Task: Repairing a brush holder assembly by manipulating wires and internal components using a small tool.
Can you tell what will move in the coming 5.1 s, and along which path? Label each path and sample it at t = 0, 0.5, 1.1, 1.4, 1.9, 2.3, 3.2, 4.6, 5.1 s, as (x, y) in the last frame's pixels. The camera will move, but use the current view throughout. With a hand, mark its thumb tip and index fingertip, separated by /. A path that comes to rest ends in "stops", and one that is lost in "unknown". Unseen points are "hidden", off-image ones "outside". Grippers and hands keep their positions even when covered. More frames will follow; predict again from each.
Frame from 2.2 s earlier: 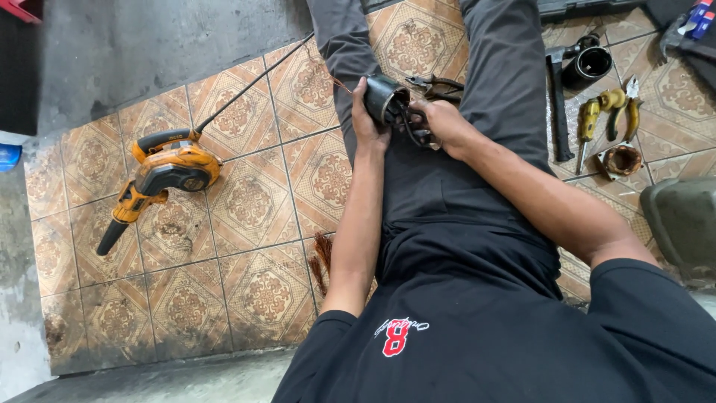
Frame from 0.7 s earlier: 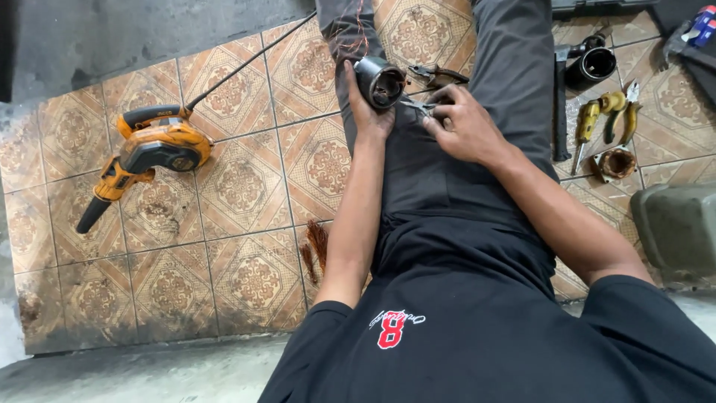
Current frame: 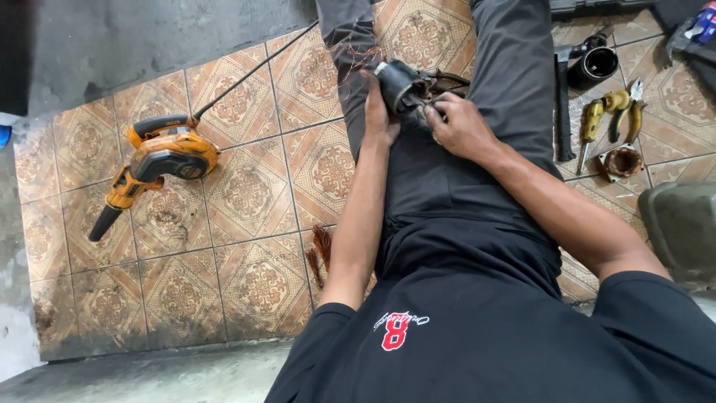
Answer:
black cylindrical motor housing: (401, 86) (403, 80) (411, 87) (436, 99) (438, 98) (438, 98) (439, 97) (450, 96) (430, 88)
black-handled needle-nose pliers: (427, 104) (440, 100) (458, 87) (461, 93) (468, 88) (471, 88) (465, 88) (580, 37) (536, 63)
thin copper wire strands: (358, 53) (357, 52) (404, 81) (506, 24) (508, 24) (512, 21) (517, 12) (541, 32) (516, 42)
left hand: (363, 75)/(397, 72) (391, 75)/(403, 73) (432, 108)/(405, 63) (441, 126)/(435, 72) (443, 125)/(437, 72) (444, 124)/(435, 73) (444, 125)/(434, 73) (456, 122)/(442, 71) (449, 104)/(426, 70)
right hand: (428, 113)/(434, 121) (453, 97)/(439, 109) (463, 100)/(461, 97) (460, 104)/(458, 98) (468, 98)/(474, 95) (470, 96)/(474, 96) (466, 101)/(468, 98) (597, 52)/(588, 68) (556, 73)/(533, 80)

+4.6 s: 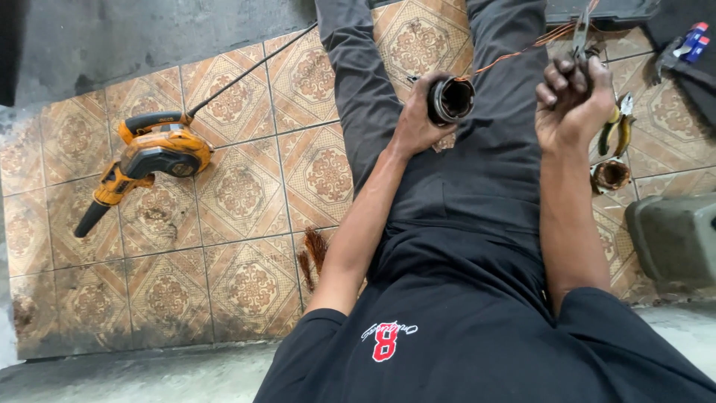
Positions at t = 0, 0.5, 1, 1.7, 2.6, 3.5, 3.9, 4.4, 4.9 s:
black cylindrical motor housing: (450, 100) (430, 91) (375, 86) (379, 89) (306, 172) (325, 144) stops
black-handled needle-nose pliers: (580, 47) (537, 71) (534, 63) (424, 45) (440, 65) (470, 42) stops
thin copper wire strands: (543, 40) (520, 50) hidden hidden hidden (403, 61) (390, 71) (404, 55) (363, 61)
left hand: (455, 126)/(444, 75) (449, 107)/(428, 73) (396, 81)/(370, 83) (400, 85)/(369, 84) (326, 160)/(297, 160) (405, 49)/(405, 58) (391, 59)/(396, 59) (401, 41)/(405, 36) (328, 41)/(343, 40)
right hand: (596, 63)/(587, 79) (558, 82)/(534, 88) (571, 49)/(548, 41) (437, 27)/(425, 18) (431, 68)/(442, 78) (402, 55)/(394, 49) outside outside (429, 42)/(423, 34)

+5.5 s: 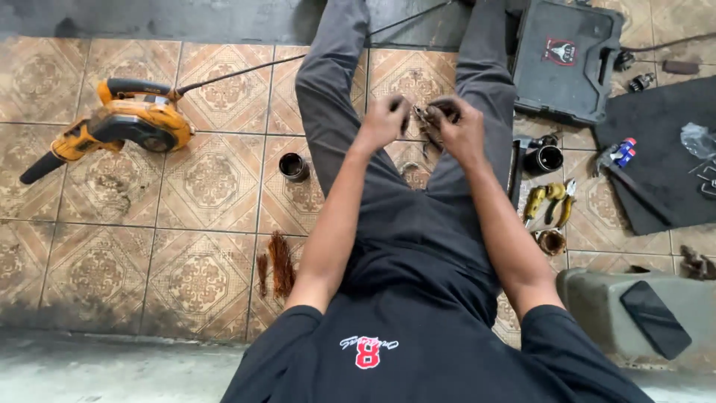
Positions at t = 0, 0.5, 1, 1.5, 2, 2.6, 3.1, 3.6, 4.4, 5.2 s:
black-handled needle-nose pliers: (459, 112) (459, 112) (459, 112) (459, 112) (459, 112) (459, 112) (459, 112) (459, 112) hidden (441, 170)
thin copper wire strands: (409, 116) (413, 127) (406, 139) (406, 137) (402, 139) (398, 142) (402, 139) (390, 131) (412, 132) (380, 149)
left hand: (409, 103)/(410, 119) (407, 81)/(410, 97) (390, 110)/(413, 115) (398, 116)/(415, 117) (397, 116)/(405, 120) (383, 115)/(393, 120) (394, 121)/(401, 119) (378, 115)/(387, 111) (409, 129)/(411, 128) (387, 147)/(386, 145)
right hand: (427, 111)/(428, 106) (412, 124)/(413, 114) (412, 149)/(411, 149) (416, 148)/(412, 149) (411, 152)/(408, 160) (407, 160)/(410, 163) (410, 152)/(408, 152) (410, 147)/(413, 136) (431, 136)/(429, 135) (438, 174)/(453, 171)

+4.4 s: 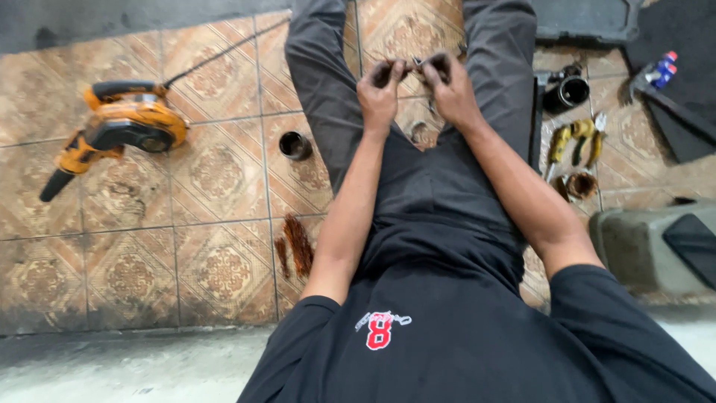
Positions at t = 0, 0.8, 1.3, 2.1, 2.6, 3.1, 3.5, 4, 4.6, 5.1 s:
black-handled needle-nose pliers: hidden (445, 114) (447, 94) (406, 90) (402, 88) (404, 89) (406, 93) (404, 90) (403, 90) (407, 95)
thin copper wire strands: (405, 68) (374, 98) (374, 86) (370, 95) (371, 96) (375, 102) (378, 103) (374, 97) (374, 111) (395, 103)
left hand: (401, 65)/(403, 64) (382, 94)/(380, 93) (389, 85)/(379, 82) (389, 85)/(379, 93) (390, 86)/(381, 94) (393, 92)/(385, 100) (395, 95)/(388, 100) (393, 86)/(383, 97) (387, 104)/(374, 116) (399, 91)/(387, 102)
right hand: (426, 68)/(424, 68) (443, 120)/(459, 114) (441, 96)/(450, 106) (405, 108)/(414, 117) (403, 106)/(413, 116) (414, 97)/(410, 107) (413, 100)/(410, 111) (408, 103)/(406, 109) (395, 103)/(410, 103) (410, 101)/(409, 123)

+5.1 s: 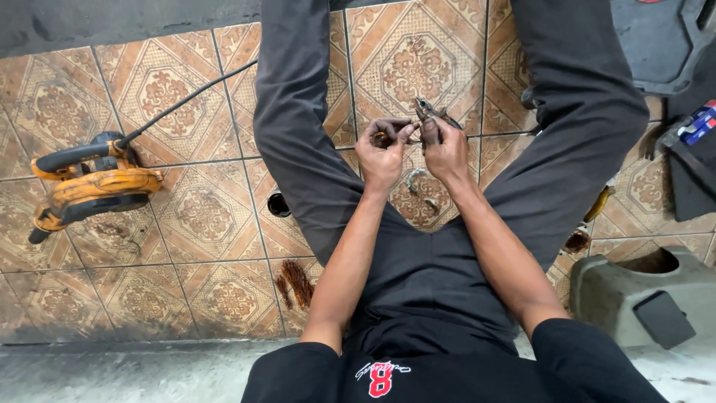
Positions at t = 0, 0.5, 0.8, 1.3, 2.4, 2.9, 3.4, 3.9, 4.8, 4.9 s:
black-handled needle-nose pliers: (425, 127) (423, 131) (426, 132) (425, 131) (526, 92) stops
thin copper wire strands: (407, 129) (407, 135) (382, 138) (387, 133) (392, 126) (403, 134) (408, 172) (409, 181) (411, 196) (410, 193)
left hand: (415, 126)/(397, 141) (415, 129)/(396, 142) (406, 128)/(389, 141) (406, 129)/(387, 141) (408, 128)/(398, 120) (399, 127)/(401, 115) (376, 154)/(394, 148) (394, 145)/(407, 148) (371, 154)/(393, 168) (348, 138)/(372, 151)
right hand: (428, 119)/(423, 143) (430, 120)/(423, 149) (405, 131)/(425, 135) (407, 128)/(423, 125) (404, 141)/(405, 137) (403, 150)/(409, 164) (408, 189)/(417, 208) (442, 199)/(444, 187) (424, 207)/(427, 217) (428, 211)/(426, 214)

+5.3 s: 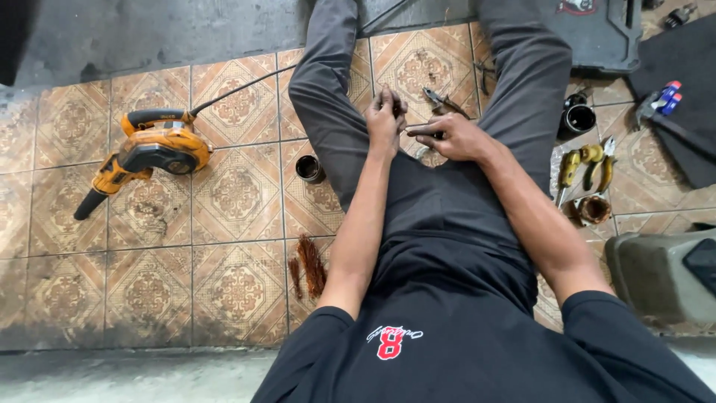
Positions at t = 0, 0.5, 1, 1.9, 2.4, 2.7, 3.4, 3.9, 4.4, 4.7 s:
thin copper wire strands: (403, 123) (410, 133) (429, 131) (437, 114) (435, 110) (441, 110) (445, 112) (457, 106) (460, 109) (459, 115)
left hand: (382, 88)/(393, 99) (409, 90)/(413, 111) (430, 122)/(432, 133) (431, 96)/(436, 127) (429, 97)/(429, 129) (438, 95)/(430, 136) (447, 116)/(449, 121) (443, 116)/(450, 127) (440, 121)/(453, 127) (447, 135)/(457, 139)
right hand: (418, 143)/(414, 140) (422, 153)/(418, 149) (430, 136)/(436, 109) (443, 107)/(440, 101) (437, 109)/(445, 107) (437, 114)/(442, 112) (447, 112)/(449, 109) (466, 97)/(464, 93) (469, 95)/(470, 94) (465, 102)/(465, 100)

